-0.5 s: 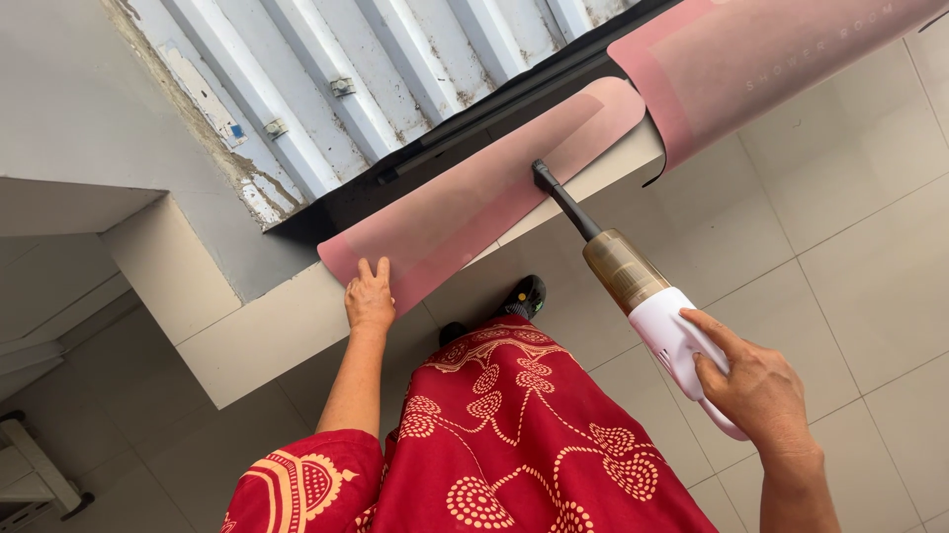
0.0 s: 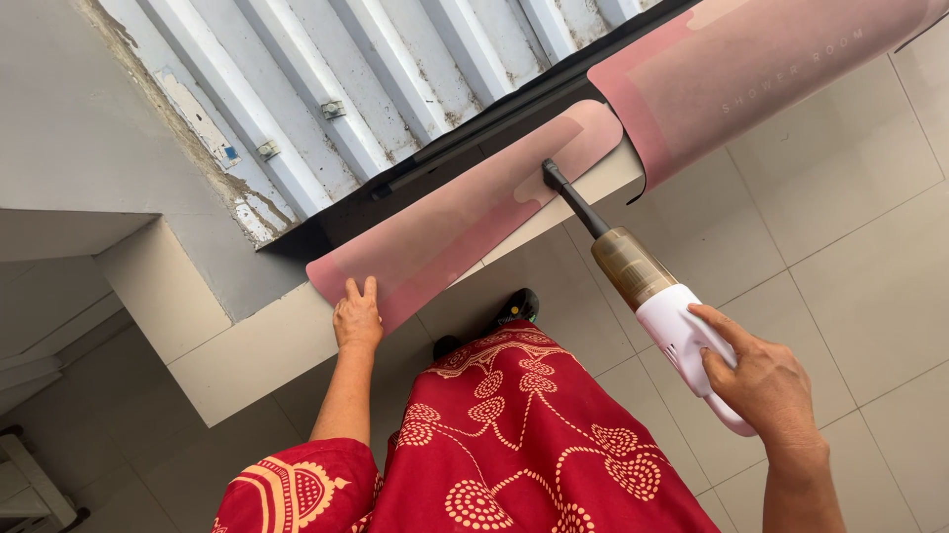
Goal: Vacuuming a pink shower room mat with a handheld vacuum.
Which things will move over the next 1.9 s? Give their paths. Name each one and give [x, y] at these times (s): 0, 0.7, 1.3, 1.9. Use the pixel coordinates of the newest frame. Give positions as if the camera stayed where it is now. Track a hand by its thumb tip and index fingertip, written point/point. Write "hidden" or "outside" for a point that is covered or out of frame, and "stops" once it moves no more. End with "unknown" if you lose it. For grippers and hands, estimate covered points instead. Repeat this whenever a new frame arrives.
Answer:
white handheld vacuum: [649, 293] [701, 258] [672, 211] [592, 139]
left hand: [376, 320]/[370, 281] [378, 320]/[371, 281] [396, 320]/[373, 276] [398, 287]/[398, 275]
right hand: [716, 355]/[699, 310] [756, 323]/[749, 279] [719, 285]/[743, 238] [606, 208]/[611, 201]

